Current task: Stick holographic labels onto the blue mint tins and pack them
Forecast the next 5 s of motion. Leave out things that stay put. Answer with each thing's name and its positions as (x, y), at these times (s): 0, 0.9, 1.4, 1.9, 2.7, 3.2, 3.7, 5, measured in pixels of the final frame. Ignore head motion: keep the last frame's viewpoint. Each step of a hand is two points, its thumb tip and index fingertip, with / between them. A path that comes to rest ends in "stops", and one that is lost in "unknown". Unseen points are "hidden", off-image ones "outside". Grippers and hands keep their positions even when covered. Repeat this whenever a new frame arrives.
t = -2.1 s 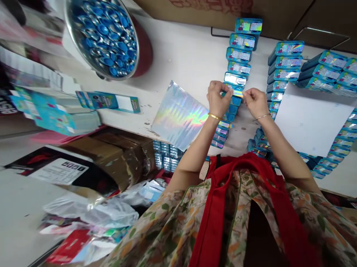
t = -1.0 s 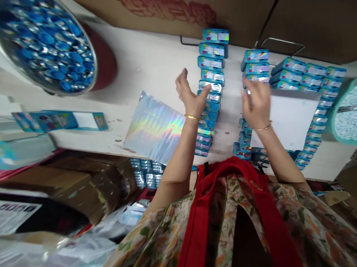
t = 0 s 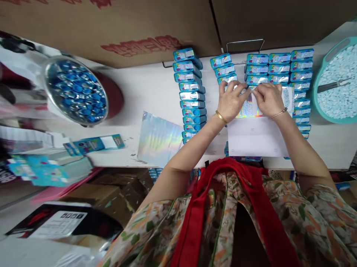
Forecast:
small holographic label: hidden (210, 121) (198, 110) (201, 109) (195, 115) stops
small holographic label: hidden hidden hidden hidden hidden hidden (225, 114) (202, 122)
left hand: (248, 95)/(250, 93) (205, 117)/(201, 121) (192, 108)/(189, 111) (194, 108)/(181, 101) (248, 99)/(246, 99) (250, 104)/(250, 104) (213, 111)/(209, 113) (196, 115)/(183, 109)
right hand: (251, 90)/(252, 97) (211, 120)/(218, 125) (199, 107)/(207, 115) (204, 106)/(207, 111) (256, 101)/(257, 98) (252, 93)/(254, 97) (234, 115)/(232, 109) (203, 127)/(205, 116)

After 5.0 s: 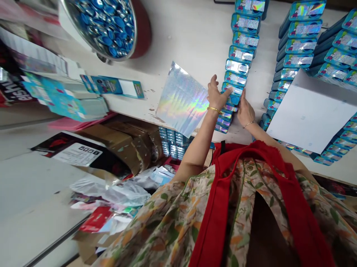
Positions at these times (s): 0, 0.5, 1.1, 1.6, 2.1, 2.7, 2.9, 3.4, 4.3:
holographic label sheet with white backing: (312, 113) (312, 113) (312, 113) (308, 120) (307, 119) (312, 113) stops
small holographic label: hidden hidden hidden hidden hidden (257, 116) (242, 122) (235, 100) (229, 111)
right hand: (238, 103)/(241, 91) (232, 124)/(232, 107) (317, 78)/(326, 59) (297, 103)/(294, 96) (300, 101)/(295, 95) (277, 120)/(266, 111) (247, 128)/(245, 130) (238, 100)/(239, 107) (238, 106)/(241, 93)

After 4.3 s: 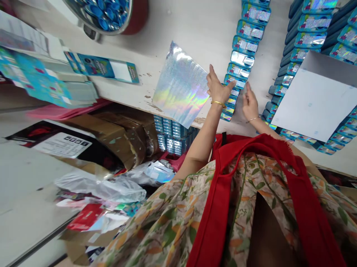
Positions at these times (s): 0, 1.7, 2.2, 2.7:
holographic label sheet with white backing: (315, 98) (170, 89) (187, 86) (173, 91)
left hand: (235, 80)/(222, 66) (166, 114)/(167, 116) (183, 106)/(177, 107) (167, 108)/(159, 104)

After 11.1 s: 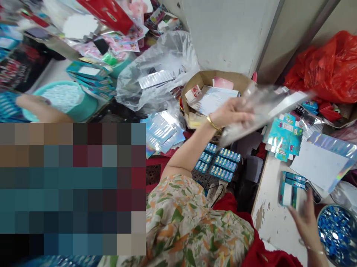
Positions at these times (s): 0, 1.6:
clear plastic sleeve: (265, 113) (282, 222)
left hand: (253, 113)/(249, 112) (208, 114)/(206, 114)
right hand: (285, 206)/(305, 188) (291, 227)/(290, 225)

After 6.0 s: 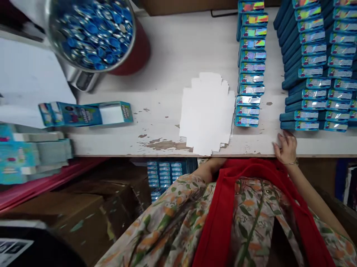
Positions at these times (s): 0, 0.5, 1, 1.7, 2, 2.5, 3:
open blue display box: (86, 113) (86, 113) (86, 113) (106, 124) (155, 151) (250, 174) (265, 159)
stack of flat white carton blanks: (208, 113) (208, 113) (212, 115) (204, 123) (201, 124) (205, 121) (205, 117)
right hand: (274, 145)/(277, 134) (261, 147)/(260, 140) (222, 158)/(218, 140) (187, 139)/(189, 134) (160, 148)/(164, 141) (254, 166)/(261, 140) (266, 160)/(272, 142)

